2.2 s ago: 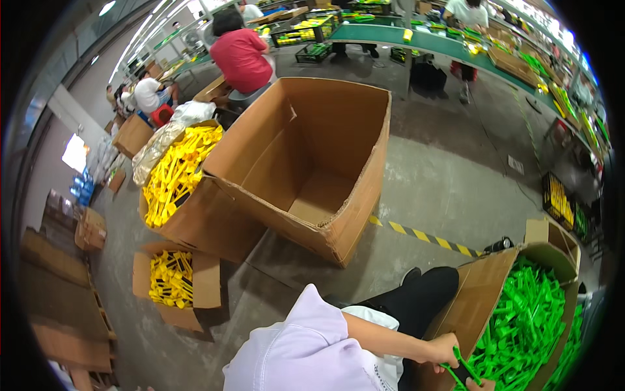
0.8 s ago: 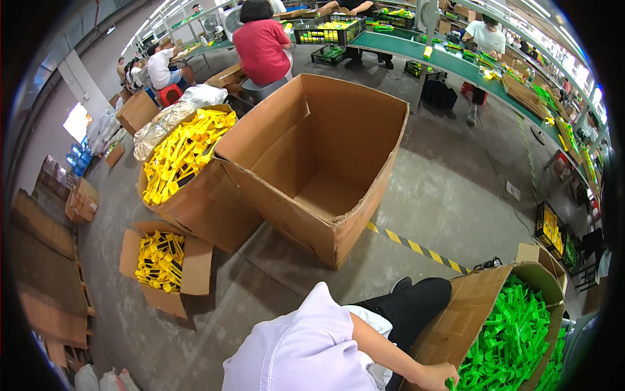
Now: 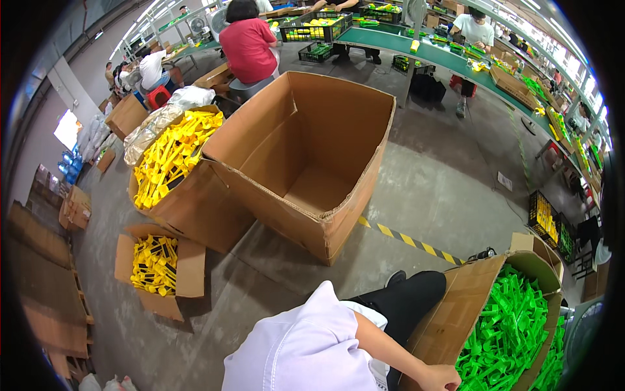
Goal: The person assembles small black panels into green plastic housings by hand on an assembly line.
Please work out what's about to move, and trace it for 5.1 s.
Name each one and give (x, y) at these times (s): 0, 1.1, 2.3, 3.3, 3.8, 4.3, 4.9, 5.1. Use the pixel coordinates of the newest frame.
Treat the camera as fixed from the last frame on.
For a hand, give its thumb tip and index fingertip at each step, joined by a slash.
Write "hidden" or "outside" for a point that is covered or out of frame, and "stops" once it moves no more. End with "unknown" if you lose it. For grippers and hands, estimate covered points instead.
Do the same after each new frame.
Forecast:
green plastic housing: hidden hidden (480, 337) (454, 373) (462, 347) (448, 349) (451, 349) (446, 353)
left hand: outside (439, 380)/(447, 371) (478, 341)/(474, 335) (452, 362)/(448, 367) (452, 329)/(445, 333) (442, 336)/(434, 339) (445, 336)/(437, 340) (440, 340)/(434, 344)
right hand: outside (477, 347)/(488, 343) (470, 347)/(483, 332) unknown

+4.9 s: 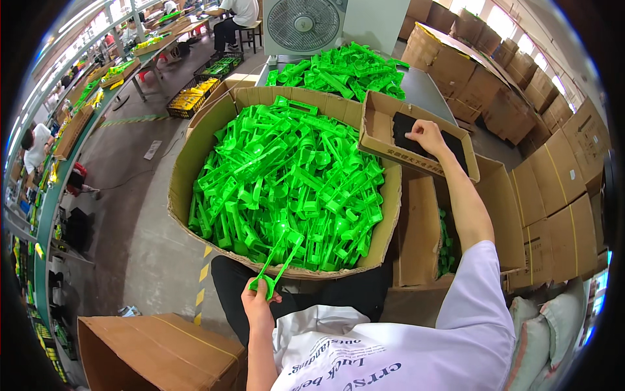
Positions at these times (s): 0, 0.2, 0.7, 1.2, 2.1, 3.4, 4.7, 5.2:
green plastic housing: (277, 261) (282, 267) (299, 266) (295, 271) (294, 268) (305, 254) hidden hidden
small black panel: (403, 131) (400, 130) (304, 244) (297, 267) (297, 262) (305, 253) hidden hidden
left hand: (261, 278)/(268, 284) (267, 283)/(272, 286) (284, 280)/(290, 284) (284, 282)/(292, 285) (282, 280)/(288, 283) (292, 272)/(295, 276) (333, 256)/(330, 254) (312, 270)/(311, 271)
right hand: (408, 135)/(417, 134) (400, 124)/(405, 118) (305, 236)/(313, 221) (300, 257)/(310, 254) (301, 247)/(310, 249) (318, 233)/(329, 225) unknown

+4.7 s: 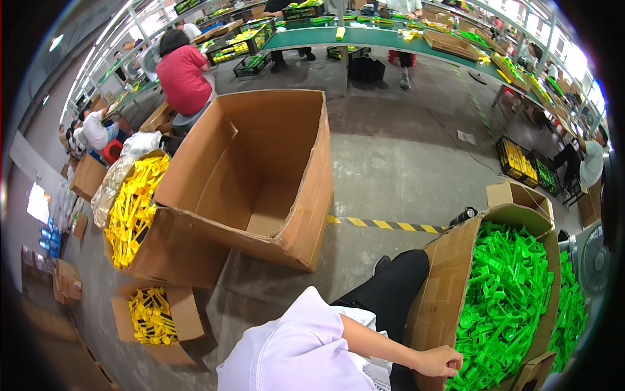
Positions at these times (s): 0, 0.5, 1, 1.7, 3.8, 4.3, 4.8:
left hand: (454, 372)/(455, 368) (445, 359)/(443, 357) (438, 359)/(435, 356) (449, 345)/(445, 343) (448, 329)/(440, 320) (448, 329)/(446, 318) (448, 339)/(447, 340)

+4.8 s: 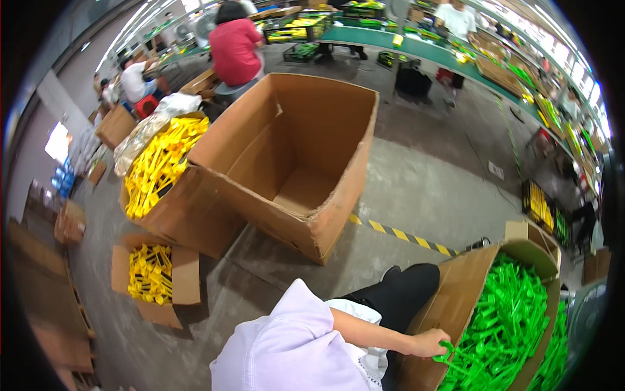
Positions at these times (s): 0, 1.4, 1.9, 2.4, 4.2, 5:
green plastic housing: (456, 361) (445, 352) (444, 351) (448, 353) (439, 359) (442, 364)
small black panel: hidden (459, 352) (455, 353) (456, 356) (440, 360) (443, 365)
left hand: (445, 350)/(444, 351) (441, 350)/(433, 352) (441, 349)/(433, 351) (439, 345)/(440, 346) (432, 352)/(433, 352) (436, 360)/(436, 357)

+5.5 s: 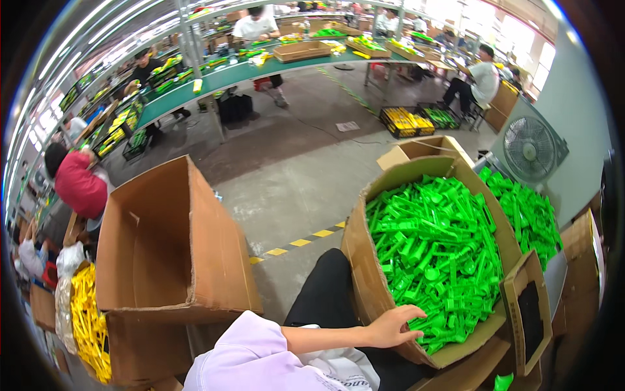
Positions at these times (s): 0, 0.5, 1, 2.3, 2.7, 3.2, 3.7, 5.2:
green plastic housing: hidden hidden hidden (387, 303) (390, 303) (396, 313) (398, 313) (393, 320)
small black panel: hidden hidden hidden (525, 295) (531, 295) (420, 314) (402, 314) (396, 320)
left hand: (420, 334)/(425, 315) (393, 341)/(404, 331) (384, 346)/(401, 333) (365, 308)/(365, 307) (371, 312)/(369, 309) (381, 317)/(379, 321) (382, 317)/(383, 320) (379, 318)/(384, 318)
right hand: (487, 383)/(496, 383) (461, 303)/(466, 298) (409, 253)/(416, 247) (515, 307)/(525, 306) (530, 294)/(534, 294) (426, 311)/(439, 309) (409, 311)/(419, 314) (412, 321)/(423, 326)

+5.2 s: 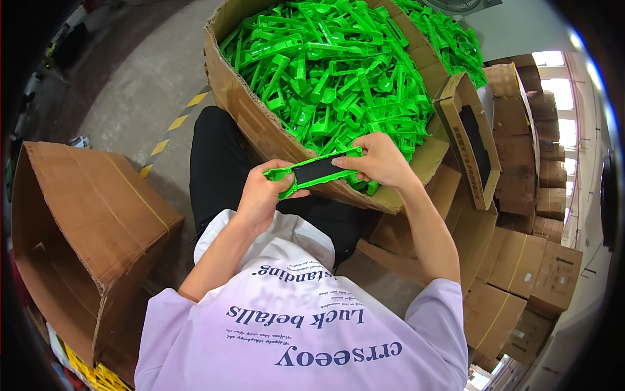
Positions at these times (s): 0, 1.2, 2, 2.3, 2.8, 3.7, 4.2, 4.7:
green plastic housing: (314, 171) (320, 172) (322, 173) (322, 173) (319, 178) (360, 221) (364, 234) (363, 238)
small black panel: (318, 170) (325, 171) (326, 172) (327, 172) (323, 177) (362, 220) (371, 236) hidden
left hand: (295, 175)/(301, 172) (309, 177)/(304, 172) (311, 177)/(306, 173) (312, 176)/(306, 173) (305, 184)/(302, 176) (325, 222)/(327, 205) (325, 236)/(317, 206) (335, 239)/(318, 209)
right hand: (339, 164)/(356, 166) (345, 167)/(367, 171) (349, 170)/(360, 176) (350, 171)/(358, 174) (341, 183)/(353, 158) (416, 216)/(388, 186) (391, 243)/(410, 206) (387, 245)/(405, 228)

